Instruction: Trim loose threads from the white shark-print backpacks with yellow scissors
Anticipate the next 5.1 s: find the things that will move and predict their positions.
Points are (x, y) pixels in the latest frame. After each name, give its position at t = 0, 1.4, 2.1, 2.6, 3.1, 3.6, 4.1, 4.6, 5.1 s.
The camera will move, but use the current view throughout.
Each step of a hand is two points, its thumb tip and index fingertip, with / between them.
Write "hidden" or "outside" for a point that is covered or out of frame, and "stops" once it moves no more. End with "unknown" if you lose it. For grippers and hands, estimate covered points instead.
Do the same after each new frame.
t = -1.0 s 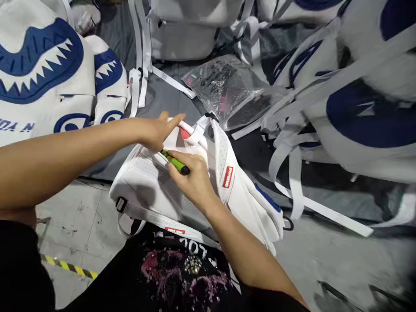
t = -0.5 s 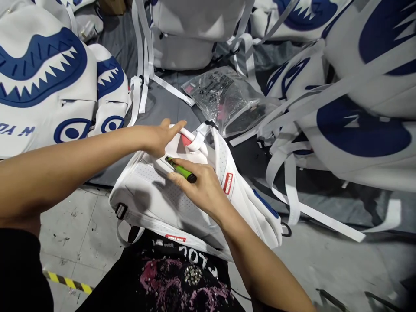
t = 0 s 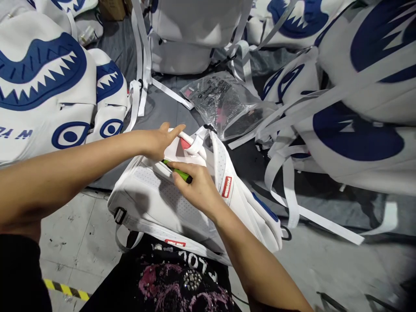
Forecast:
white shark-print backpack: (194, 204) (193, 205) (186, 199) (187, 198) (188, 195) (173, 224) (177, 221) (188, 224) (179, 194)
green pen-shaped tool: (179, 172) (175, 174) (255, 146) (227, 116) (226, 134) (222, 170) (182, 172) (179, 178) (145, 157)
clear plastic bag of tags: (221, 104) (221, 104) (221, 104) (213, 103) (207, 113) stops
small black and pink tag: hidden hidden hidden hidden hidden (195, 165) (170, 176) hidden hidden
left hand: (199, 162)/(222, 125) (198, 158)/(221, 129) (195, 158)/(219, 129) (195, 157)/(219, 130) (193, 155)/(219, 129) (239, 171)/(240, 159) (181, 177)/(175, 154) (184, 176)/(182, 161) (182, 175)/(177, 163)
right hand: (213, 174)/(201, 166) (215, 175)/(202, 167) (323, 151)/(301, 150) (266, 117)/(271, 123) unknown

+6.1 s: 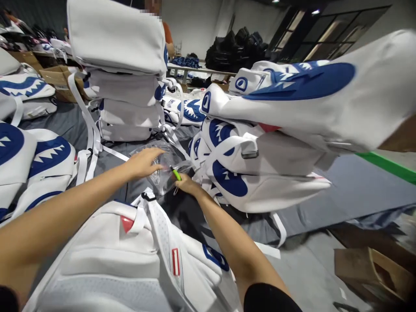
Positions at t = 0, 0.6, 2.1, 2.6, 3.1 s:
white shark-print backpack: (133, 264) (133, 264) hidden (117, 277) (90, 152)
green pen-shaped tool: (176, 174) (201, 159) hidden (225, 296) (229, 183)
clear plastic bag of tags: (162, 166) (154, 168) hidden (39, 200) (39, 200)
stack of white shark-print backpacks: (270, 139) (264, 148) (281, 142) stops
left hand: (199, 167)/(202, 153) (179, 182)/(187, 177) unknown
right hand: (215, 184)/(211, 181) (224, 161)/(230, 153) unknown

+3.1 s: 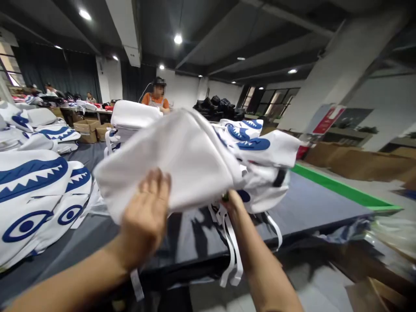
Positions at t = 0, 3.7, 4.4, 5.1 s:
white shark-print backpack: (172, 165) (189, 179) stops
white shark-print backpack: (29, 195) (102, 262) (133, 238) (139, 225)
green pen-shaped tool: (226, 197) hidden (166, 244) (174, 236)
left hand: (200, 211)/(209, 183) outside/(196, 307) (186, 220)/(178, 218) (181, 236)/(181, 227)

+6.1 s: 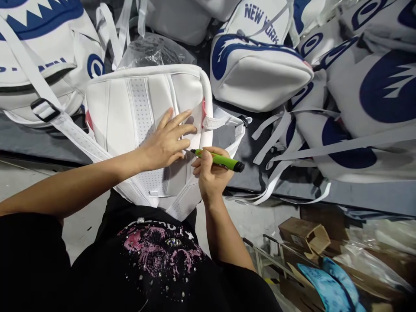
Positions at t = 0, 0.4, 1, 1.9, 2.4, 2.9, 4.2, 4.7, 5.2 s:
white shark-print backpack: (150, 137) (153, 136) (153, 136) (152, 139) (141, 167) (185, 214) (184, 190) (176, 182) (184, 181)
green pen-shaped tool: (220, 160) (222, 160) (221, 158) (217, 158) (207, 178) (214, 197) (207, 174) (196, 117) (197, 130)
left hand: (224, 153)/(221, 151) (222, 151)/(221, 151) (220, 151)/(221, 150) (219, 152)/(222, 150) (213, 145)/(213, 136) (226, 180)/(222, 171) (220, 149)/(237, 116) (220, 151)/(233, 113) (212, 153)/(234, 117)
right hand: (243, 151)/(242, 152) (244, 149)/(242, 152) (243, 147)/(240, 151) (240, 150)/(239, 151) (244, 170)/(250, 157) (250, 185)/(260, 174) (236, 160)/(237, 147) (217, 145)/(226, 117) (225, 147)/(230, 121)

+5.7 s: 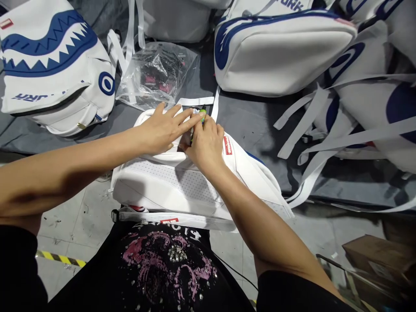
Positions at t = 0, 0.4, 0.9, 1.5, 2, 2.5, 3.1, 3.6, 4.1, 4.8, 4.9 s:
white shark-print backpack: (192, 178) (192, 177) (195, 180) (193, 182) (185, 179) (185, 178) (183, 180) (182, 180) (190, 180) (206, 178) (208, 178)
green pen-shaped tool: (200, 120) (199, 120) (202, 125) (205, 129) (207, 157) (198, 160) (194, 161) (195, 160) (186, 158) (174, 159) (173, 159)
left hand: (213, 145)/(240, 113) (214, 143)/(240, 113) (212, 138)/(236, 113) (218, 145)/(239, 109) (221, 143)/(237, 111) (221, 143)/(238, 113) (219, 142)/(237, 114) (219, 142)/(236, 114) (199, 151)/(220, 106) (196, 153)/(216, 108) (199, 151)/(219, 108)
right hand: (224, 142)/(230, 113) (224, 141)/(230, 114) (226, 143)/(232, 116) (229, 144)/(234, 114) (234, 155)/(231, 149) (226, 159)/(220, 159) (224, 158)/(217, 158) (222, 157)/(216, 160) (216, 157)/(211, 150) (208, 158)/(200, 159) (208, 159)/(199, 155)

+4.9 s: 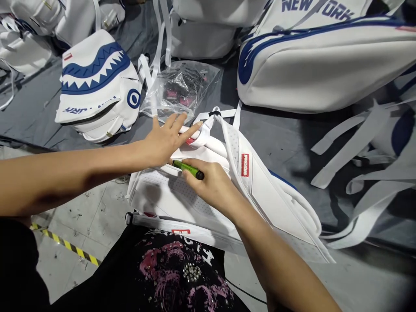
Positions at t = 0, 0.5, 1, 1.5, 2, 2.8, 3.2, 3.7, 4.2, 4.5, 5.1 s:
white shark-print backpack: (221, 191) (222, 192) (222, 190) (223, 190) (224, 191) (218, 196) (209, 196) (202, 197) (200, 203) (195, 200) (191, 188)
green pen-shaped tool: (188, 169) (190, 168) (188, 165) (189, 164) (192, 164) (185, 169) (187, 173) (188, 173) (194, 175) (210, 113) hidden
left hand: (214, 163)/(237, 123) (206, 157)/(238, 127) (205, 156)/(238, 126) (205, 157)/(238, 126) (202, 155)/(227, 118) (209, 156)/(232, 121) (210, 155)/(233, 122) (209, 153)/(232, 123) (206, 150)/(231, 124) (210, 153)/(231, 126) (212, 166)/(233, 131)
right hand: (222, 172)/(214, 167) (226, 173)/(217, 165) (222, 170)/(214, 166) (223, 168)/(215, 166) (228, 171)/(220, 168) (217, 168)/(214, 167) (218, 168)/(217, 164) (218, 168)/(216, 163) (223, 167)/(223, 164) (236, 88)/(223, 78) (219, 107)/(218, 108)

